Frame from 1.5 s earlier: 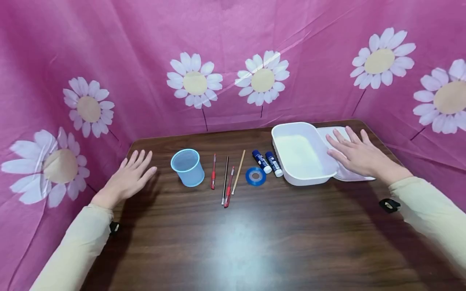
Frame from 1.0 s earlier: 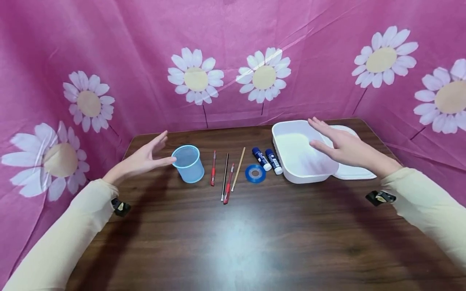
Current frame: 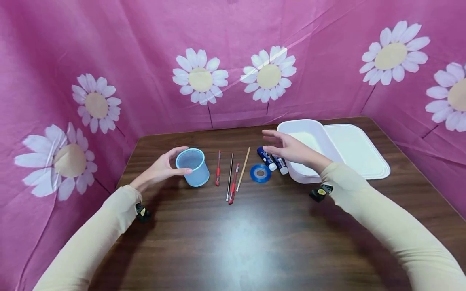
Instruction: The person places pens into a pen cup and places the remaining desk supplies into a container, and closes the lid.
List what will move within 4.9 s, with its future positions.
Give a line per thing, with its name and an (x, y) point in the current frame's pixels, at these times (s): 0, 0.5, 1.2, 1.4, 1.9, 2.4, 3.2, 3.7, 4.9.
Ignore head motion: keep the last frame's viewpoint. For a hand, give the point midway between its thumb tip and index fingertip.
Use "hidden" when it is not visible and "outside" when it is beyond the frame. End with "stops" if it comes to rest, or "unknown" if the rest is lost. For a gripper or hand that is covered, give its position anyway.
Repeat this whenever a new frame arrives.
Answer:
left hand: (192, 160) (190, 168) stops
right hand: (267, 139) (246, 147) (253, 143) (252, 146) (244, 155) (247, 157) (246, 161) (243, 160) (236, 153)

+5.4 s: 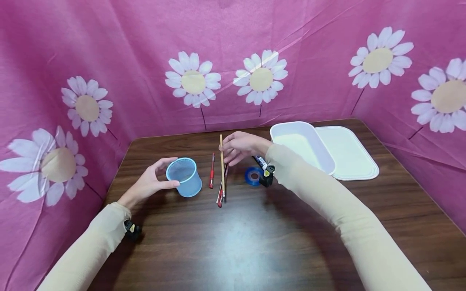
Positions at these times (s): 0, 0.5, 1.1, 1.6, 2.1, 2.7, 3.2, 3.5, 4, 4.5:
yellow pencil: (222, 166) (222, 162) (207, 143) (198, 145) (196, 151) (192, 155) (192, 160) (189, 163) stops
right hand: (224, 150) (221, 142) (218, 124) (211, 127) (205, 132) (198, 137) (194, 142) (190, 145) stops

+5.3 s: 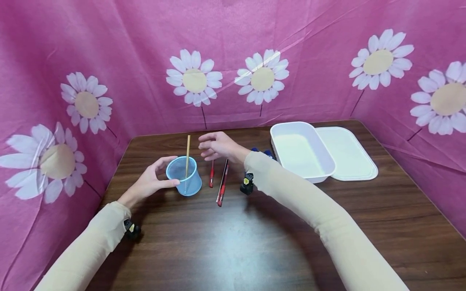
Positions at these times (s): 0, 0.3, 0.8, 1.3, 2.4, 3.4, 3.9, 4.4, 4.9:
red pen: (224, 187) (224, 187) (224, 187) (224, 187) (223, 187) (229, 185) (237, 184) (237, 183) (233, 178)
right hand: (202, 142) (210, 142) (218, 147) (226, 149) (230, 170) (231, 174) (232, 174) (233, 173) (228, 163)

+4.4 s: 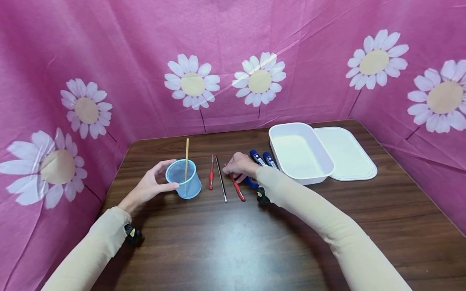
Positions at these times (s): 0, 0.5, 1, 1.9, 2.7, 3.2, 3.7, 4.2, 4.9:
red pen: (236, 184) (232, 180) (228, 177) (222, 173) (214, 168) (203, 163) (192, 160) (188, 157) (189, 161)
right hand: (232, 175) (227, 165) (223, 161) (217, 158) (209, 150) (200, 143) (195, 139) (194, 137) (193, 146)

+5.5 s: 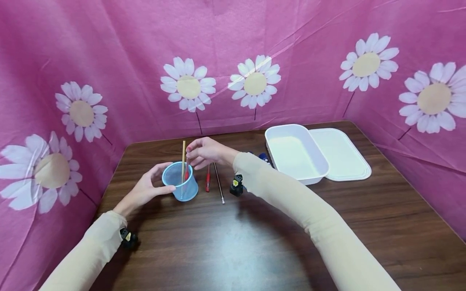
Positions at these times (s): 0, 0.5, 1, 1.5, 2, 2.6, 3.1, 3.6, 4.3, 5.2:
right hand: (189, 155) (188, 157) (187, 157) (188, 158) (194, 154) (211, 158) (214, 162) (215, 167) (216, 170) (219, 169)

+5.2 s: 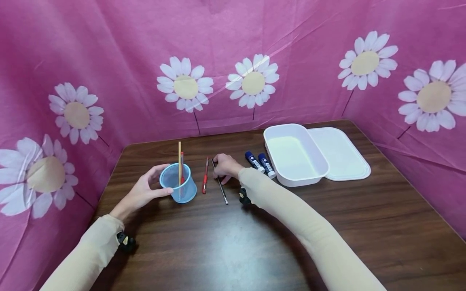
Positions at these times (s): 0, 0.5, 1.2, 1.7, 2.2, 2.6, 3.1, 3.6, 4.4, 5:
black striped pencil: (219, 181) (221, 180) (219, 178) (215, 176) (212, 172) (208, 171) (207, 170) (199, 164) (188, 148) (184, 154)
right hand: (218, 170) (218, 168) (215, 166) (212, 164) (211, 157) (206, 155) (204, 153) (201, 147) (193, 131) (188, 139)

